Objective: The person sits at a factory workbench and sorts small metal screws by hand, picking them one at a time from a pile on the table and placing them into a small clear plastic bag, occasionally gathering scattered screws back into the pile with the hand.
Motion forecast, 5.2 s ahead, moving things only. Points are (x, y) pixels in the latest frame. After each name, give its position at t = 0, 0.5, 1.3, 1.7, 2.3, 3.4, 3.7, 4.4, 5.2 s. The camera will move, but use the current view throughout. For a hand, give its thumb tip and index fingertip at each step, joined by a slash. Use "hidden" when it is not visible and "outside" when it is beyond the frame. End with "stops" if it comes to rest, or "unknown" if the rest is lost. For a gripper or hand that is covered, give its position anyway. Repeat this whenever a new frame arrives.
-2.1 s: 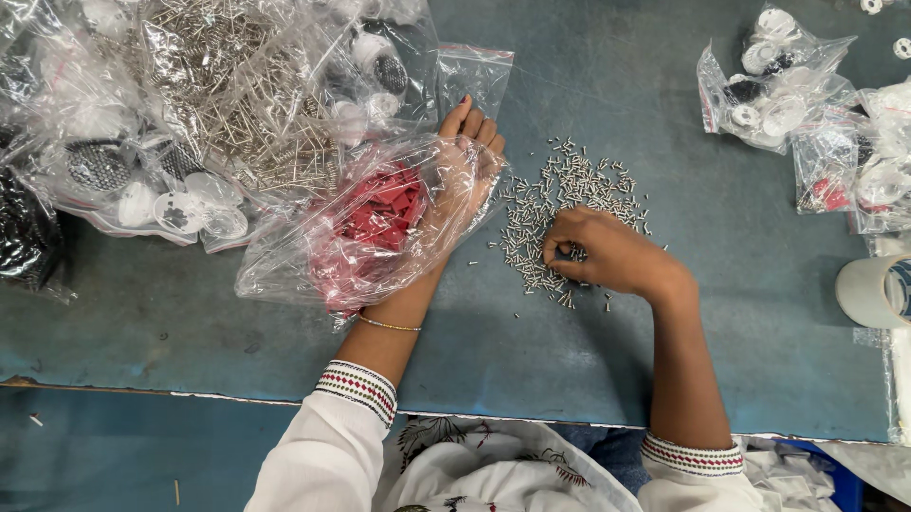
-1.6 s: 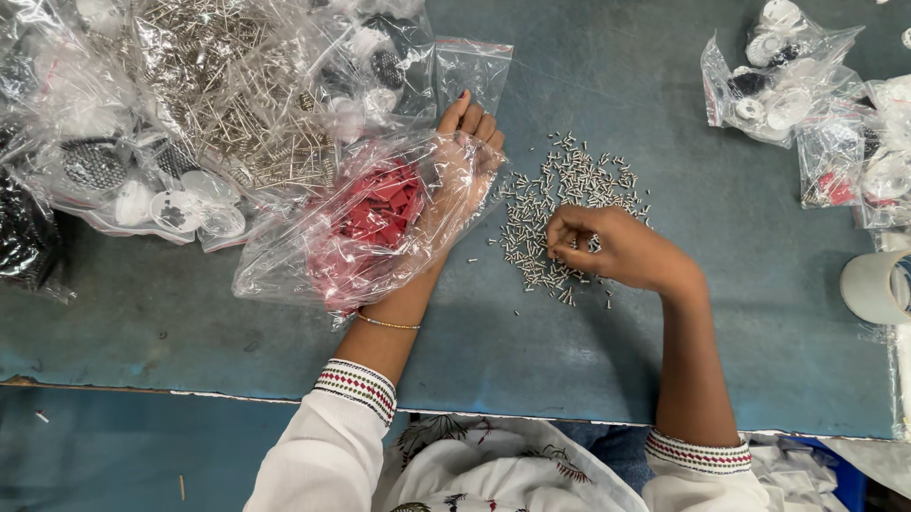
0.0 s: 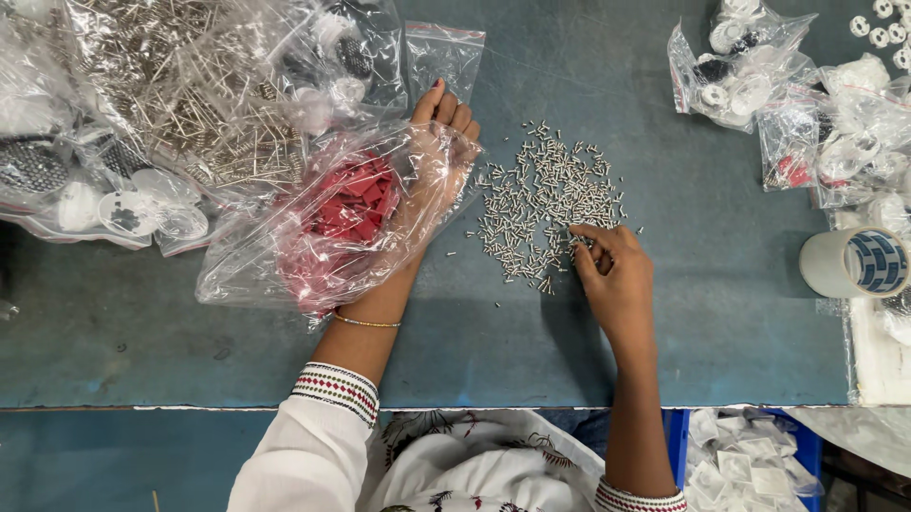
handful of small metal screws: hidden (571, 222) hidden hidden (634, 152) (612, 172) (608, 171) (594, 172) hidden
right hand: (575, 249)/(574, 228) (552, 219)/(555, 210) (593, 137)/(583, 133) (612, 138)/(604, 131) (611, 158)/(605, 151) (585, 190)/(579, 180) (585, 185)/(584, 179) (569, 185)/(562, 177) (576, 173)/(571, 172)

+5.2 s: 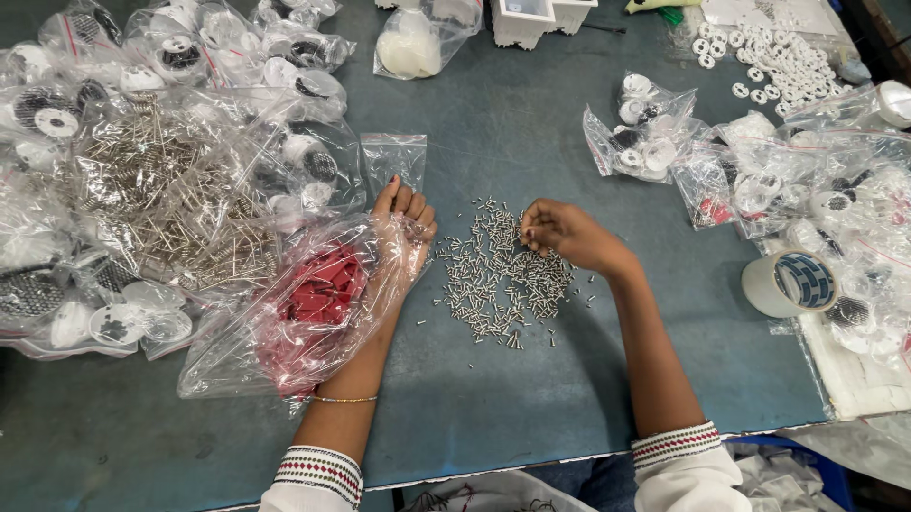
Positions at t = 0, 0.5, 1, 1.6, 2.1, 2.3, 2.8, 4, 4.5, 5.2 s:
handful of small metal screws: hidden hidden (598, 266) (575, 273) (583, 271) (583, 271) (582, 272) (569, 270) stops
right hand: (528, 237)/(524, 236) (585, 241)/(574, 241) (581, 276)/(572, 272) (552, 286)/(548, 281) (560, 284)/(557, 283) (570, 274)/(564, 274) (562, 286)/(557, 279) (546, 277)/(548, 270) (550, 281)/(551, 279) (549, 284)/(548, 281)

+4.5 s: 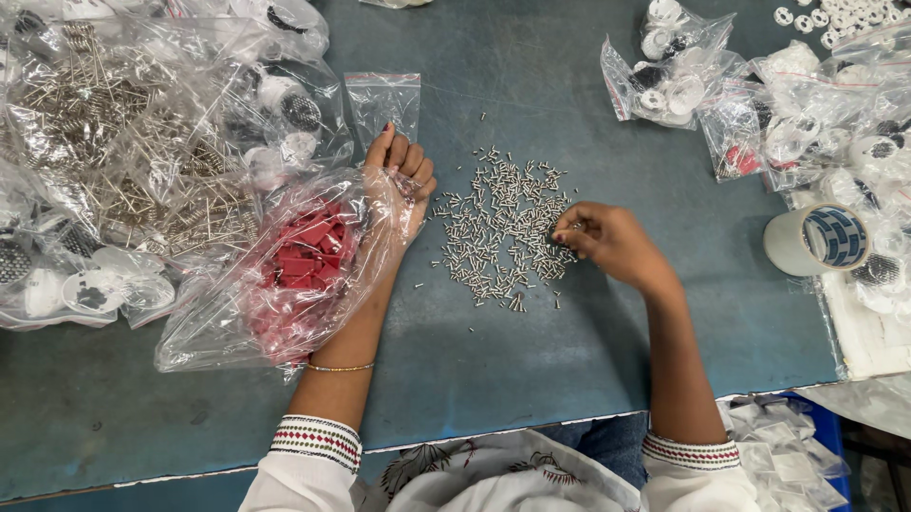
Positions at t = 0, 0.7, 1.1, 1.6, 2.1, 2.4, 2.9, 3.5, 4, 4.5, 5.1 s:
handful of small metal screws: (582, 226) (578, 232) (575, 221) (565, 227) (571, 228) (575, 228) (564, 228) (571, 222) (602, 230) (586, 233) (592, 242)
right hand: (557, 238)/(557, 236) (555, 241)/(554, 238) (556, 226)/(548, 222) (541, 236)/(537, 228) (557, 228)/(550, 225) (550, 234)/(542, 227) (542, 236)/(542, 230) (548, 231)/(545, 228) (581, 239)/(573, 237) (562, 244)/(561, 240) (574, 256)/(562, 251)

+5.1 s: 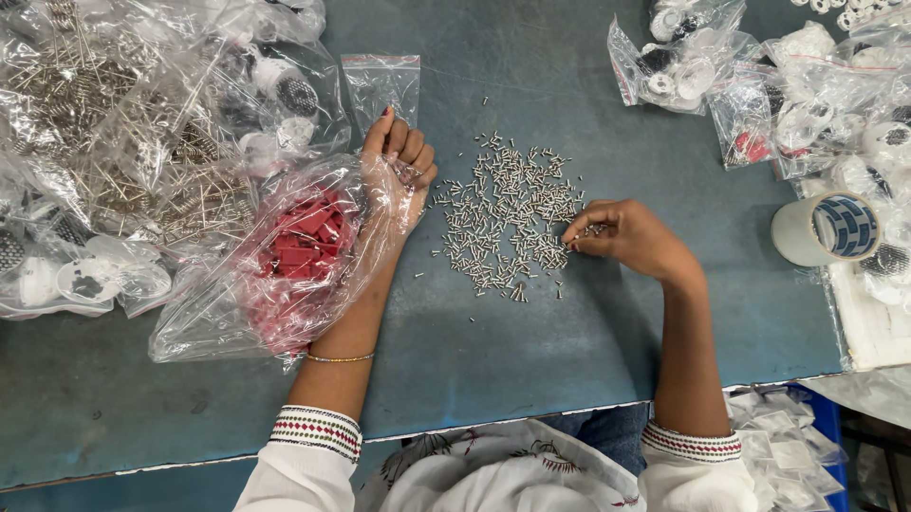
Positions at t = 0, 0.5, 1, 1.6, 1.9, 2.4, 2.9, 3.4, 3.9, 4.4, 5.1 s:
handful of small metal screws: (595, 230) (588, 230) (592, 226) (578, 229) (573, 229) (567, 229) (565, 232) (582, 216) (598, 200) (581, 201) (585, 205)
right hand: (576, 245)/(565, 240) (565, 245)/(561, 241) (569, 239)/(569, 238) (553, 244)/(555, 236) (548, 242)/(549, 234) (543, 241)/(544, 232) (541, 242)/(535, 234) (597, 201)/(589, 197) (575, 205)/(568, 200) (555, 207)/(554, 198) (582, 198)/(575, 197)

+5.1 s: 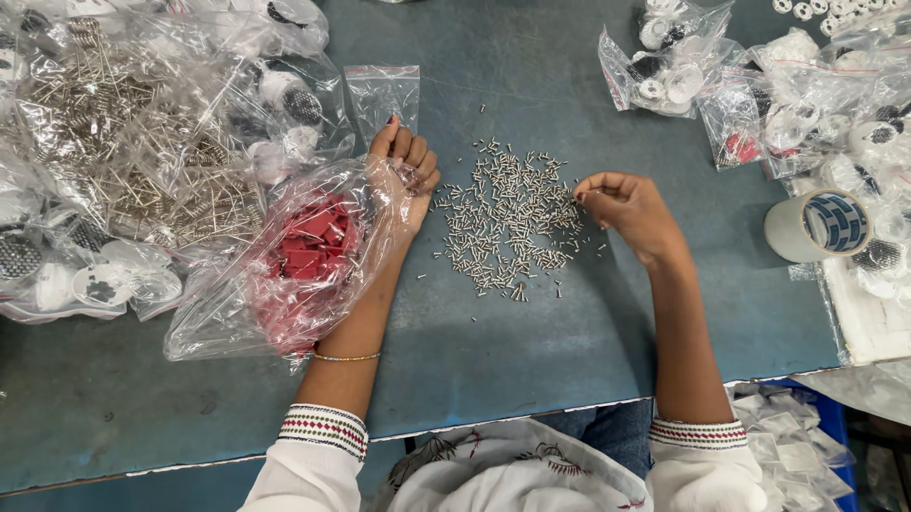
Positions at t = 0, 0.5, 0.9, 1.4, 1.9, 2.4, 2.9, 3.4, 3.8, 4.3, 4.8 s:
handful of small metal screws: (582, 207) (585, 209) (582, 210) (577, 210) (579, 213) (573, 216) (568, 221) (587, 214) (601, 208) (590, 211) (601, 207)
right hand: (579, 200)/(572, 199) (563, 216)/(555, 206) (567, 212)/(563, 207) (553, 215)/(553, 210) (553, 215)/(550, 211) (546, 221)/(548, 215) (547, 229)/(548, 221) (595, 201)/(591, 198) (576, 214)/(572, 210) (568, 219)/(569, 216) (610, 194)/(598, 196)

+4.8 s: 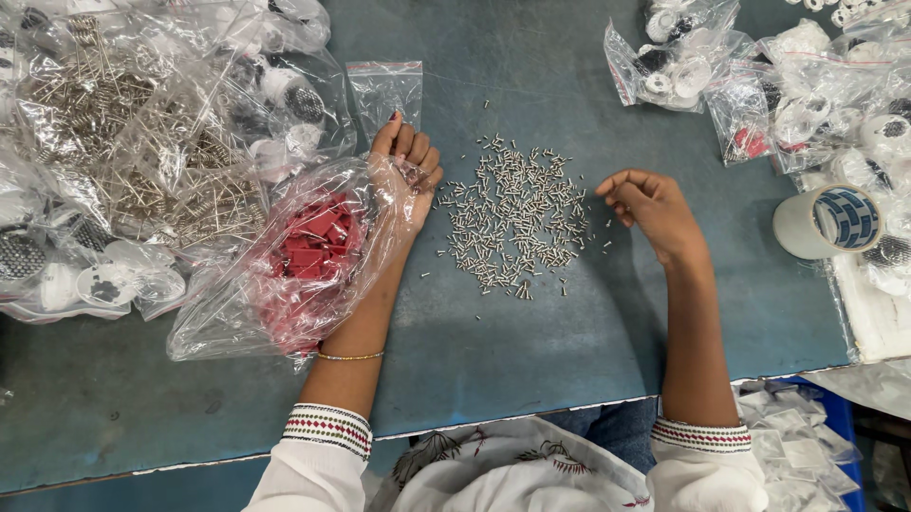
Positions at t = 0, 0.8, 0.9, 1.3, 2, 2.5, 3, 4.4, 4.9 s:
handful of small metal screws: (607, 203) (624, 196) (623, 195) (597, 163) (403, 171) (423, 169) (435, 164) hidden hidden
left hand: (395, 114)/(395, 160) (397, 114)/(395, 158) (396, 114)/(395, 159) (393, 113)/(399, 149) (400, 136)/(430, 111) (416, 127)/(418, 150) (430, 116)/(428, 150) (616, 199)/(613, 180) (613, 215)/(649, 138)
right hand: (617, 191)/(604, 192) (621, 196)/(612, 189) (623, 193)/(612, 186) (622, 131)/(587, 136) (384, 168)/(385, 148) (484, 28)/(476, 18) outside (597, 163)/(565, 150) (603, 185)/(578, 158)

